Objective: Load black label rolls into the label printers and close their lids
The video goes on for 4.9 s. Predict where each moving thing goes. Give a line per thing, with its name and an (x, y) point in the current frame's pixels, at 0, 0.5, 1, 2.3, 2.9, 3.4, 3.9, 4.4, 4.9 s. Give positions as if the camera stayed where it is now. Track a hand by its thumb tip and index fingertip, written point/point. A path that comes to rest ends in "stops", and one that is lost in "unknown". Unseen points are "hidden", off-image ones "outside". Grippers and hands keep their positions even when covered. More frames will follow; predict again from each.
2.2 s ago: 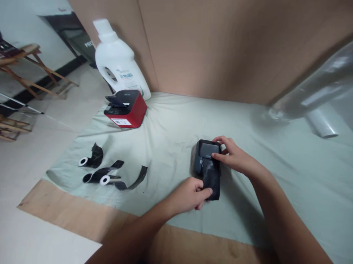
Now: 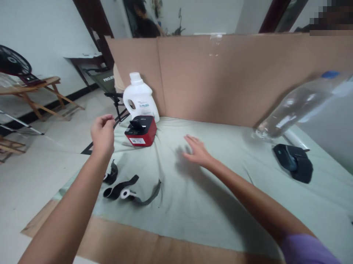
red and black label printer: (141, 131) (149, 132) (216, 156) (212, 165) stops
black label roll: (136, 125) (148, 125) (219, 156) (215, 162) (217, 161) (217, 163) (217, 162) (217, 157) (217, 153)
left hand: (121, 123)/(126, 124) (141, 129)/(143, 130) (204, 160)/(202, 149) (203, 174)/(202, 164) (205, 176)/(206, 174) (203, 174)/(205, 173) (202, 172)/(203, 170) (203, 173)/(206, 168) (209, 167)/(206, 162)
right hand: (183, 154)/(182, 138) (150, 145)/(159, 128) (214, 177)/(225, 155) (210, 186)/(230, 162) (216, 186)/(232, 170) (217, 186)/(231, 169) (217, 186)/(230, 170) (220, 186)/(228, 168) (223, 186)/(228, 168)

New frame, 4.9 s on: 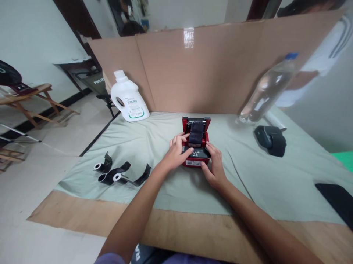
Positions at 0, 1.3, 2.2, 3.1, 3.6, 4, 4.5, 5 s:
black label roll: (196, 135) (198, 141) (131, 145) stops
black label roll: (104, 165) (104, 165) (104, 165) (139, 144) (189, 146) (199, 144) (194, 152) (195, 153)
left hand: (190, 148)/(187, 144) (191, 140)/(195, 133) (105, 151)/(99, 149) (151, 147)/(147, 138) (197, 150)/(189, 144) (199, 168)/(190, 177) (195, 162)/(192, 175) (196, 160)/(194, 176)
right hand: (203, 162)/(205, 145) (202, 164)/(205, 146) (201, 163)/(204, 145) (196, 148)/(191, 142) (195, 147)/(191, 144) (200, 136)/(200, 133) (197, 142)/(196, 140) (203, 127)/(206, 135)

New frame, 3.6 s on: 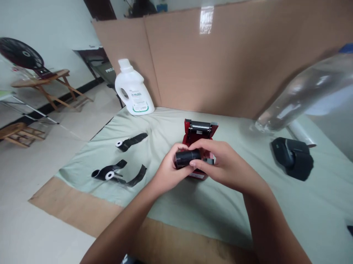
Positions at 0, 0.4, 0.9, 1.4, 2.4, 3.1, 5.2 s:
red and black label printer: (199, 145) (199, 145) (199, 145) (198, 151) (197, 153) (197, 153) (199, 155)
black label roll: (129, 142) (129, 142) (129, 142) (129, 142) (129, 142) (100, 155) (100, 160)
black label roll: (188, 158) (201, 154) (195, 160) (195, 163) (194, 168) stops
left hand: (197, 164)/(188, 153) (197, 183)/(185, 191) (194, 174)/(188, 188) (195, 172)/(191, 189) (174, 183)/(172, 183) (95, 160)/(91, 161) (189, 151)/(190, 144)
right hand: (194, 161)/(189, 156) (203, 145)/(204, 142) (200, 149)/(199, 146) (208, 134)/(211, 143) (209, 154)/(205, 134) (209, 154)/(206, 136) (214, 165)/(213, 147)

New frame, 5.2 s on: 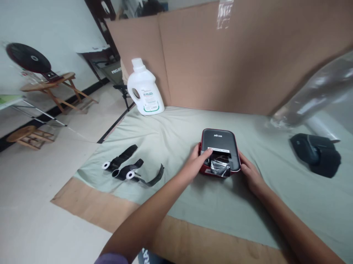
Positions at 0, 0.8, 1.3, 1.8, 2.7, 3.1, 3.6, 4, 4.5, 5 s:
small black label printer: (311, 152) (311, 152) (311, 152) (311, 152) (253, 153) (232, 154) (219, 154) (221, 154) (219, 162) (219, 166)
red and black label printer: (219, 153) (156, 123) (145, 124) stops
black label roll: (325, 157) (325, 157) (325, 157) (325, 157) (265, 164) (242, 167) (224, 168) (223, 162) (221, 172) (222, 176)
black label roll: (220, 166) (150, 130) (138, 125) stops
left hand: (212, 149)/(208, 142) (152, 129)/(156, 117) (138, 126)/(141, 122) unknown
right hand: (236, 163)/(231, 145) (159, 139)/(164, 117) (144, 136)/(153, 118) (171, 136)/(174, 123) unknown

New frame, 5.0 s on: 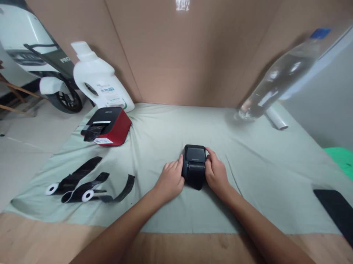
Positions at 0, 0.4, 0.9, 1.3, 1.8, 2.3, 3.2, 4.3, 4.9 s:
left hand: (180, 176)/(184, 155) (180, 177)/(183, 154) (176, 170)/(182, 156) stops

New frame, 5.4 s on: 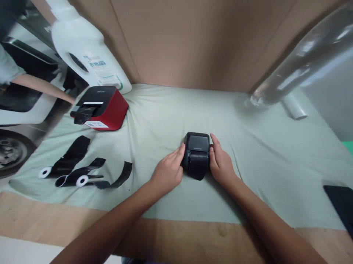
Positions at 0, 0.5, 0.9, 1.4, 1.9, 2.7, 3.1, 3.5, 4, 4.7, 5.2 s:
black label roll: (197, 164) (197, 164) (197, 165) (197, 165) (197, 164) (198, 160) (199, 161) (128, 140) (109, 139) (107, 143) (107, 143)
black label roll: (65, 161) (65, 161) (65, 161) (65, 161) (65, 161) (65, 161) (65, 161) (65, 161) (65, 161) (53, 165) (160, 151)
left hand: (178, 165)/(187, 143) (178, 165)/(186, 142) (176, 164)/(185, 143) (179, 155)/(182, 138) (184, 150)/(186, 131) (198, 143)/(199, 142) (198, 143)/(200, 139) (132, 138)/(132, 135) (109, 145)/(105, 133) (29, 169)/(45, 171) (138, 134)/(152, 123)

